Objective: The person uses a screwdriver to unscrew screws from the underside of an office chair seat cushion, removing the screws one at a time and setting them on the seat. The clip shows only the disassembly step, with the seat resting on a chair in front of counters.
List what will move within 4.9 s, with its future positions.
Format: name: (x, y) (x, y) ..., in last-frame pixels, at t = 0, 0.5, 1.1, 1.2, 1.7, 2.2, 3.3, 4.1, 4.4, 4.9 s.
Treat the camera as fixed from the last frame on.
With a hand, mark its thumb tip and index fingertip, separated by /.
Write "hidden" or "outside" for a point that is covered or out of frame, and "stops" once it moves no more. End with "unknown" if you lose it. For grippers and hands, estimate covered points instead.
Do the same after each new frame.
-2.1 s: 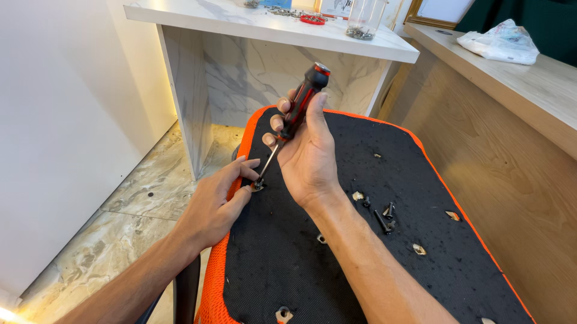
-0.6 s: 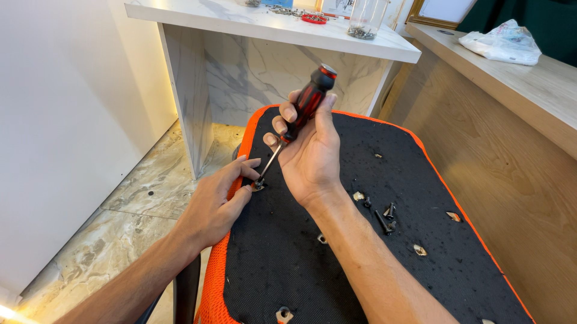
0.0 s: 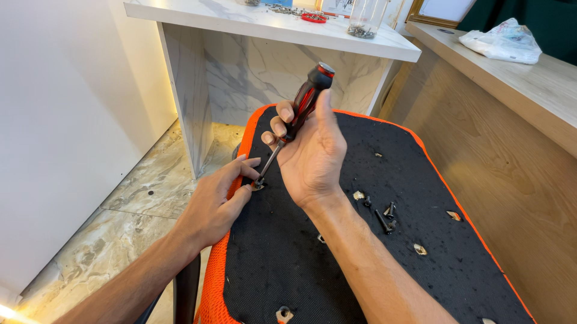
right hand: (334, 96)/(296, 101) (331, 95)/(296, 97) (342, 96)/(299, 100) (337, 97)/(300, 100) (335, 91)/(290, 96) (341, 92)/(298, 97) (341, 93)/(301, 101) (346, 95)/(306, 105) (344, 91)/(296, 97) (340, 93)/(302, 101)

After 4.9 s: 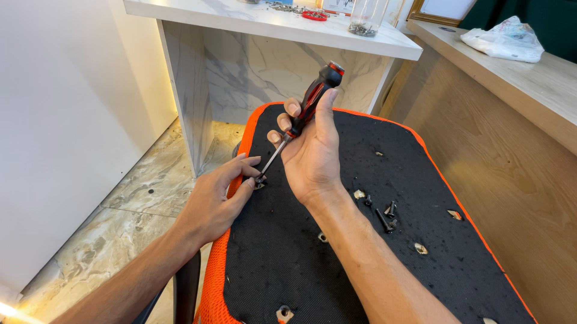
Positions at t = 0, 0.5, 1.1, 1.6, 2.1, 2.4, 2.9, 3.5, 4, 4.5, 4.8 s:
red and black screwdriver: (303, 115) (303, 115) (302, 113) (299, 111) (301, 114) (298, 111) (298, 113) (300, 127) (307, 128) (312, 127) (325, 127)
short metal screw: (260, 180) (259, 179) (259, 179) (261, 180) (261, 180) (260, 180) (261, 179) (264, 190) (267, 193) (272, 194) (299, 200)
left hand: (251, 182)/(255, 177) (251, 181)/(255, 178) (251, 180)/(254, 178) (251, 181)/(255, 177) (251, 181)/(255, 178) (252, 181)/(255, 178) (251, 182)/(254, 177) (254, 185)/(258, 179) (258, 191)/(264, 182) (265, 195)/(262, 191) (283, 189)/(275, 185)
right hand: (340, 91)/(303, 98) (344, 90)/(299, 97) (347, 94)/(306, 99) (341, 89)/(301, 96) (343, 84)/(294, 93) (339, 87)/(291, 92) (334, 85)/(286, 90) (335, 95)/(296, 104) (345, 91)/(303, 106) (349, 92)/(310, 105) (364, 91)/(325, 100)

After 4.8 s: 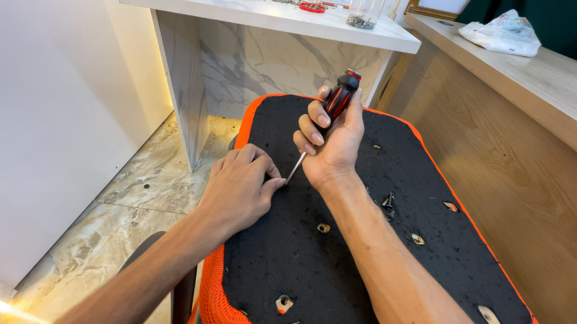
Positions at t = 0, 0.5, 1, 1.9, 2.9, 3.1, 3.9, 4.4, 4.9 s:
red and black screwdriver: (324, 121) (398, 132) (436, 170) (429, 182) (463, 213) (463, 221) (457, 217) (461, 221) (479, 207)
short metal screw: (298, 191) (345, 199) stops
left hand: (281, 183)/(273, 179) (316, 165)/(309, 167) (359, 226)/(348, 202) (366, 233)/(383, 218) (308, 167)/(275, 142) (292, 168)/(253, 143) (291, 165)/(259, 137) (284, 168)/(249, 143) (361, 224)/(351, 182)
right hand: (363, 86)/(325, 94) (443, 95)/(414, 95) (473, 135)/(450, 135) (463, 162)/(448, 159) (456, 181)/(451, 196) (456, 189)/(449, 203) (450, 182)/(440, 199) (452, 182)/(441, 197) (496, 169)/(478, 176)

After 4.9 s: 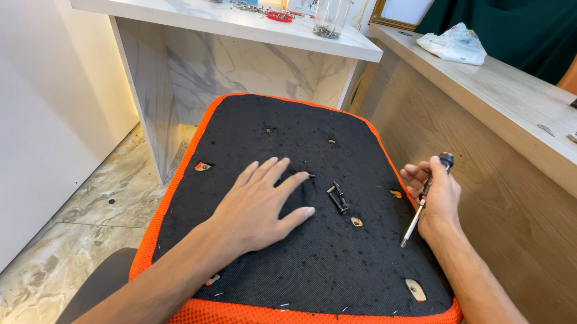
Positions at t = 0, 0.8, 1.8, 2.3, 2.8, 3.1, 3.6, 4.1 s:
red and black screwdriver: (426, 196) (418, 193) (419, 193) (418, 193) (418, 191) (416, 185) (414, 182) (410, 173)
short dark screw: (333, 187) hidden (350, 176) (359, 218) (361, 222) stops
left hand: (308, 213)/(301, 174) (346, 197)/(349, 189) (351, 180)/(351, 181) (360, 221)/(360, 215) (358, 226)/(360, 220) (357, 221)/(356, 216) (352, 228)/(361, 222) (349, 217)/(361, 205)
right hand: (437, 160)/(423, 167) (431, 156)/(416, 166) (430, 156)/(416, 166) (429, 156)/(415, 166) (440, 161)/(416, 160) (435, 158)/(416, 154) (429, 164)/(416, 147) (423, 162)/(430, 142)

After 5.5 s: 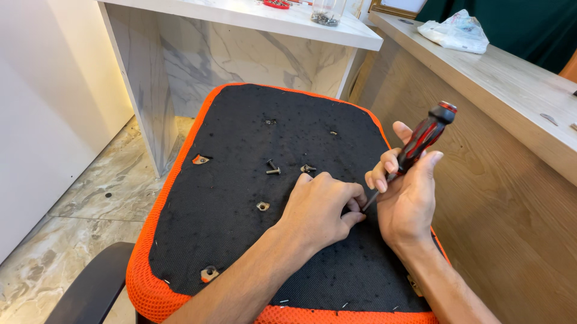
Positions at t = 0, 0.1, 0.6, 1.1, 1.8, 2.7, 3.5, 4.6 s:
red and black screwdriver: (407, 157) (401, 153) (397, 154) (401, 157) (390, 150) (390, 151) (398, 156) (399, 153)
left hand: (359, 219)/(359, 212) (359, 219)/(359, 210) (358, 219)/(358, 210) (356, 219)/(357, 209) (356, 214)/(358, 209) (366, 216)/(359, 206) (333, 189)/(341, 175) (355, 207)/(347, 183)
right hand: (443, 153)/(397, 128) (424, 151)/(388, 134) (419, 153)/(385, 143) (430, 153)/(385, 140) (402, 148)/(383, 131) (400, 151)/(384, 131) (423, 149)/(380, 135) (421, 150)/(378, 141)

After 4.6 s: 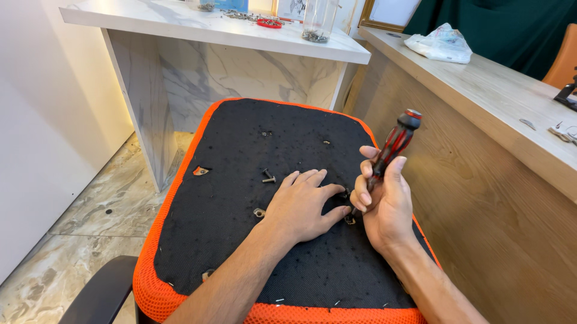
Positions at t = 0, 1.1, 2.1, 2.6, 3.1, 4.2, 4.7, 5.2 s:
red and black screwdriver: (384, 160) (388, 165) (395, 167) (395, 167) (394, 167) (380, 163) stops
left hand: (347, 212)/(338, 189) (338, 183)/(326, 186) (342, 227)/(342, 220) (343, 225)/(342, 212) (342, 223)/(341, 212) (339, 224)/(341, 219) stops
right hand: (403, 157)/(365, 149) (395, 160)/(379, 155) (399, 154)/(383, 154) (408, 157)/(384, 152) (423, 156)/(386, 144) (400, 156)/(371, 148) (387, 157)/(364, 152) (387, 156)/(368, 153)

